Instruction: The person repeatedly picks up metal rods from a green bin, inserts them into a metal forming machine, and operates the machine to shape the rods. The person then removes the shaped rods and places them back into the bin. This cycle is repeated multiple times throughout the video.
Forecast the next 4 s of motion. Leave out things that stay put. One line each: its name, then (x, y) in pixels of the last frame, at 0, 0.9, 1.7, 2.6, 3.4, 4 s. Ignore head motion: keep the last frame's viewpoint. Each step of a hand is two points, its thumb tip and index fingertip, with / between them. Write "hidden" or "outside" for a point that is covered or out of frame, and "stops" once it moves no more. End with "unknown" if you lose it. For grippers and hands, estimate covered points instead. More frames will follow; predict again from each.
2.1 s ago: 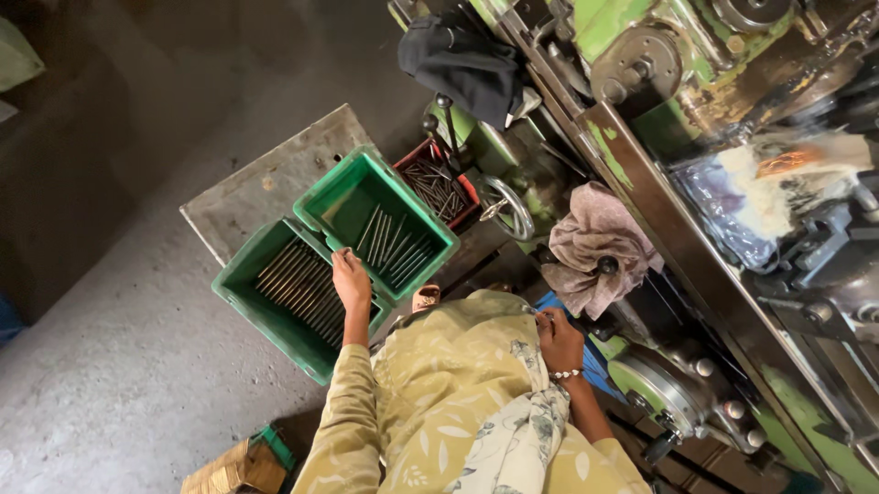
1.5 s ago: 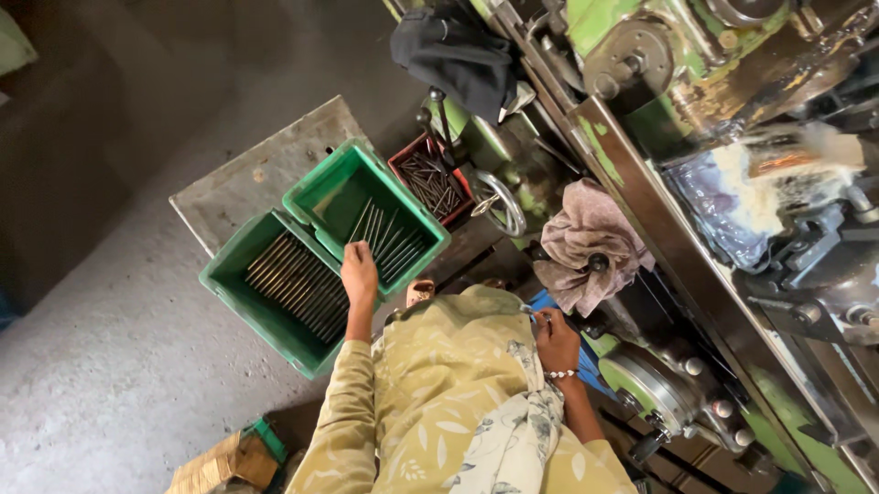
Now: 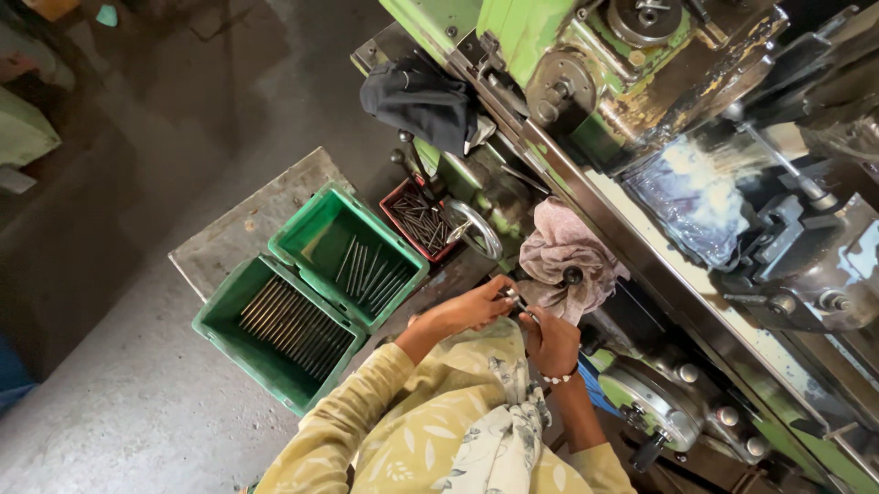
steel rod: (500, 295) hidden (544, 273) (636, 233) (677, 230) (689, 193)
steel rod: (772, 151) (772, 151) (772, 151) (772, 151) (772, 151) (760, 189)
small metal wrench: (526, 313) hidden (583, 293) (702, 272) outside hidden
round metal clamp collar: (511, 295) hidden (550, 269) (646, 224) (673, 178) (683, 172)
round metal clamp collar: (742, 123) (742, 123) (742, 123) (742, 123) (742, 123) (731, 154)
left hand: (513, 300)/(517, 294) (528, 335)/(546, 329) (574, 276)/(567, 274) (681, 252)/(640, 261) (702, 197)/(700, 195) (692, 171)/(692, 170)
right hand: (523, 314)/(531, 308) (530, 338)/(542, 352) (589, 295)/(593, 290) (699, 252)/(708, 287) (862, 349)/outside (870, 379)/outside

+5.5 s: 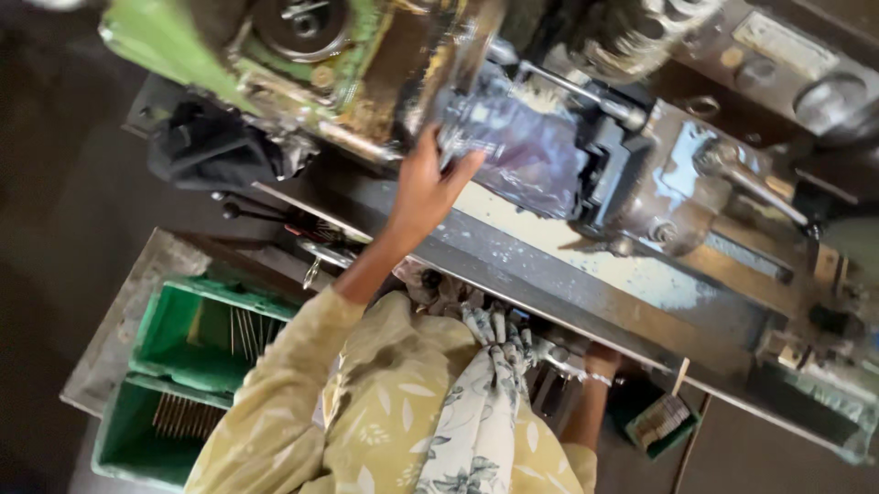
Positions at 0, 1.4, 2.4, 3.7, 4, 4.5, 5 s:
steel rod: (464, 148) (143, 429) (212, 380) (173, 373) (229, 327) (224, 316) hidden
small metal wrench: hidden (357, 336) (356, 311) (421, 320) (425, 329) (445, 353) (440, 347)
round metal clamp collar: (442, 137) (203, 423) (239, 369) (330, 351) (331, 363) (349, 377) (349, 378)
left hand: (480, 153)/(459, 138) (322, 340)/(305, 340) (300, 328)/(301, 334) (224, 356)/(211, 350) (266, 308)/(265, 308) (264, 279)/(277, 275) (277, 333)/(270, 325)
right hand: (668, 358)/(653, 356) (348, 316)/(344, 330) (354, 311)/(361, 305) (418, 319)/(428, 318) (423, 325)/(432, 323) (447, 348)/(454, 345) (441, 344)/(447, 341)

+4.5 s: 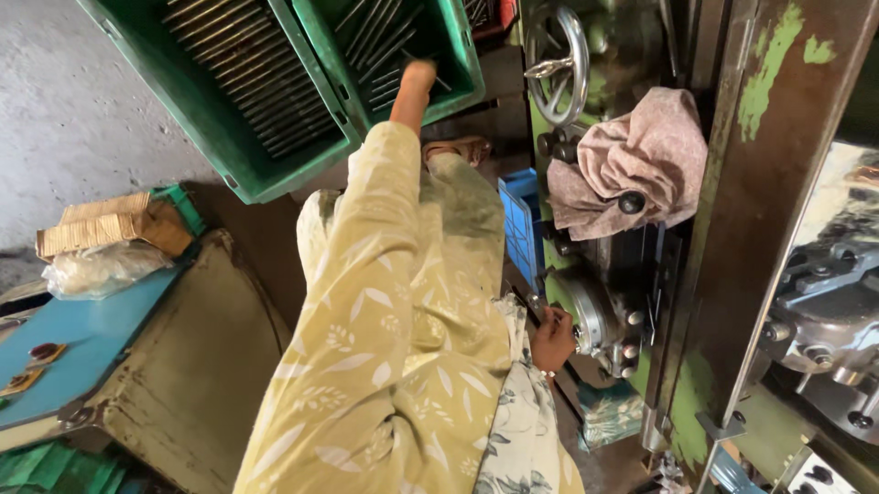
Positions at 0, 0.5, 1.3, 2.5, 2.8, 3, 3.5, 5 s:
steel rod: hidden hidden (243, 64) (624, 254) (610, 261) (643, 287) (641, 307) (503, 285)
small metal wrench: (541, 310) (541, 302) (548, 301) (633, 283) (625, 299) (630, 294) (603, 288) (583, 262)
round metal clamp collar: (534, 299) (536, 293) (541, 296) (631, 256) (618, 266) (638, 280) (620, 286) (553, 240)
left hand: (444, 50)/(448, 56) (400, 118)/(399, 99) (267, 76)/(250, 45) (616, 267)/(635, 247) (617, 267)/(618, 262) (643, 296)/(661, 284) (647, 320)/(660, 305) (575, 254)/(561, 242)
right hand: (551, 312)/(553, 312) (549, 304)/(551, 304) (550, 302)/(555, 303) (643, 286)/(643, 284) (617, 298)/(633, 299) (634, 307)/(621, 296) (615, 288)/(594, 302) (580, 271)/(589, 266)

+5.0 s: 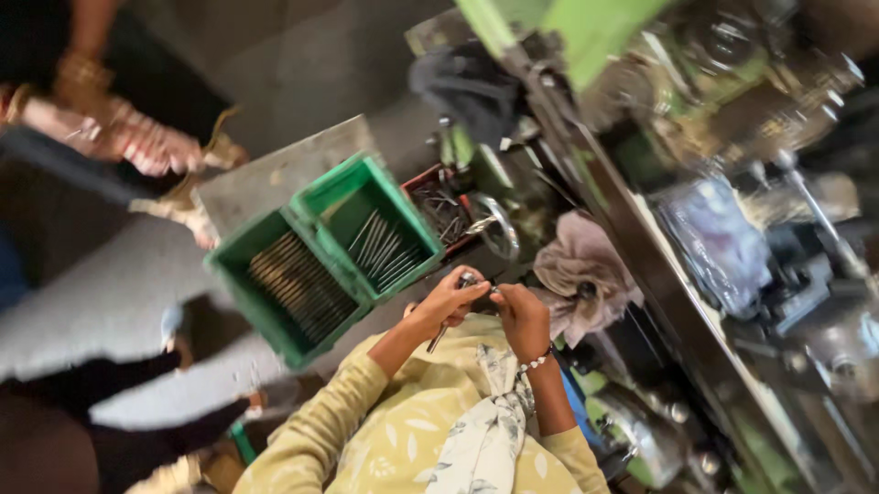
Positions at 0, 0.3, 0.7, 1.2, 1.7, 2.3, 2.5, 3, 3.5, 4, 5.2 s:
steel rod: (442, 328) (398, 337) (373, 337) (364, 345) (336, 363) (338, 358) (341, 353) (352, 342) (358, 262) (400, 222) (756, 239)
small metal wrench: (494, 290) (450, 279) (422, 272) (399, 275) (356, 286) (356, 281) (358, 281) (377, 272) (407, 234) (463, 215) outside
round metal clamp collar: (467, 281) (414, 279) (383, 278) (363, 290) (323, 308) (324, 304) (329, 299) (344, 287) (367, 247) (414, 209) (757, 193)
left hand: (484, 285)/(477, 283) (440, 278)/(433, 276) (412, 273)/(407, 271) (392, 278)/(392, 273) (353, 291)/(355, 292) (354, 286)/(361, 292) (359, 284)/(367, 291) (372, 275)/(377, 288) (400, 233)/(405, 254) (452, 205)/(456, 220) (760, 212)/(752, 211)
right hand: (496, 298)/(499, 290) (452, 284)/(454, 279) (421, 275)/(427, 270) (394, 278)/(404, 271) (348, 293)/(361, 283) (347, 287)/(359, 280) (352, 286)/(365, 279) (365, 279)/(380, 272) (398, 236)/(412, 235) (447, 205)/(464, 220) outside

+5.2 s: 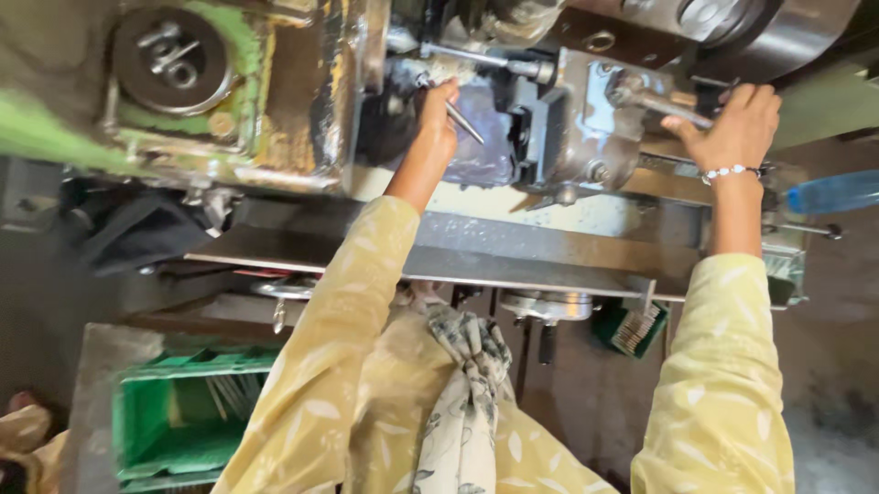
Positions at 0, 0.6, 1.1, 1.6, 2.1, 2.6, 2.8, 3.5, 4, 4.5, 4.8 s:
steel rod: (470, 56) (470, 78) (469, 93) (471, 89) (472, 88) (461, 96) (395, 99) (222, 457) outside outside outside
steel rod: (464, 122) (475, 102) (469, 72) (477, 68) (479, 68) (460, 37) (460, 37) (460, 37) hidden hidden hidden
small metal wrench: (717, 84) hidden hidden hidden hidden hidden hidden (340, 331) (290, 374) (303, 397) (310, 375)
round metal clamp collar: (426, 49) (421, 67) (418, 79) (417, 96) (417, 92) (418, 67) (396, 78) (234, 430) (235, 456) (247, 492) (242, 454)
round metal clamp collar: (426, 81) (434, 73) (441, 58) (433, 65) (435, 62) (415, 29) (415, 29) (415, 29) hidden hidden hidden
steel machine lever with black knob: (673, 110) (661, 96) (672, 94) (667, 105) (672, 106) (681, 94) (681, 94) hidden hidden hidden hidden
left hand: (453, 72)/(450, 73) (451, 55)/(450, 58) (444, 58)/(440, 62) (438, 67)/(441, 68) (435, 63)/(443, 66) (448, 45)/(450, 59) (415, 84)/(402, 85) (254, 399)/(262, 404) (242, 416)/(250, 434) (256, 444)/(251, 467) (244, 421)/(245, 432)
right hand: (667, 124)/(723, 111) (687, 137)/(703, 137) (700, 138)/(711, 134) (683, 150)/(702, 152) (683, 148)/(708, 137) (756, 321)/(752, 319) (562, 269)/(558, 274) (339, 324)/(340, 330) (284, 363)/(285, 373) (278, 390)/(292, 400) (270, 387)/(298, 402)

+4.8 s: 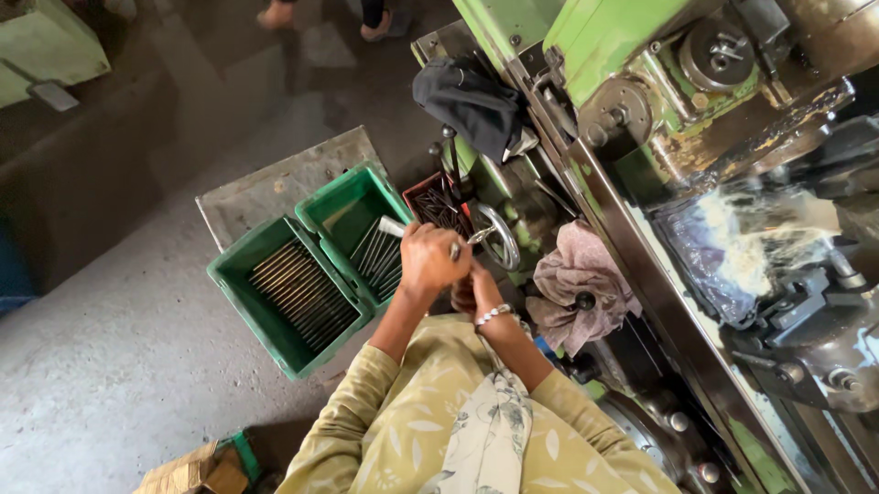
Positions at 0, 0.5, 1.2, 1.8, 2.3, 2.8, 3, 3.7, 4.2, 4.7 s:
steel rod: (401, 231) (434, 250) (360, 202) hidden hidden hidden hidden hidden hidden hidden
small metal wrench: (500, 268) (521, 260) (568, 366) (550, 364) (540, 355) (542, 344) (547, 339) (548, 364) stops
round metal clamp collar: (455, 251) (515, 255) (530, 312) (541, 358) (532, 349) (533, 340) (539, 336) (541, 360) (537, 354) (536, 355)
left hand: (462, 238)/(452, 244) (446, 253)/(435, 254) (371, 198)/(368, 185) (368, 195)/(363, 171) (360, 204)/(358, 182) (302, 249)/(271, 230) (314, 253)/(287, 231) (286, 236)/(274, 216) (290, 234)/(288, 224) (290, 231)/(288, 226)
right hand: (471, 243)/(471, 272) (510, 251)/(514, 252) (570, 362)/(575, 365) (556, 365)/(561, 366) (545, 349)/(550, 349) (544, 333)/(552, 336) (547, 330)/(554, 331) (550, 357)/(555, 357) (550, 355)/(555, 354) (546, 353)/(549, 353)

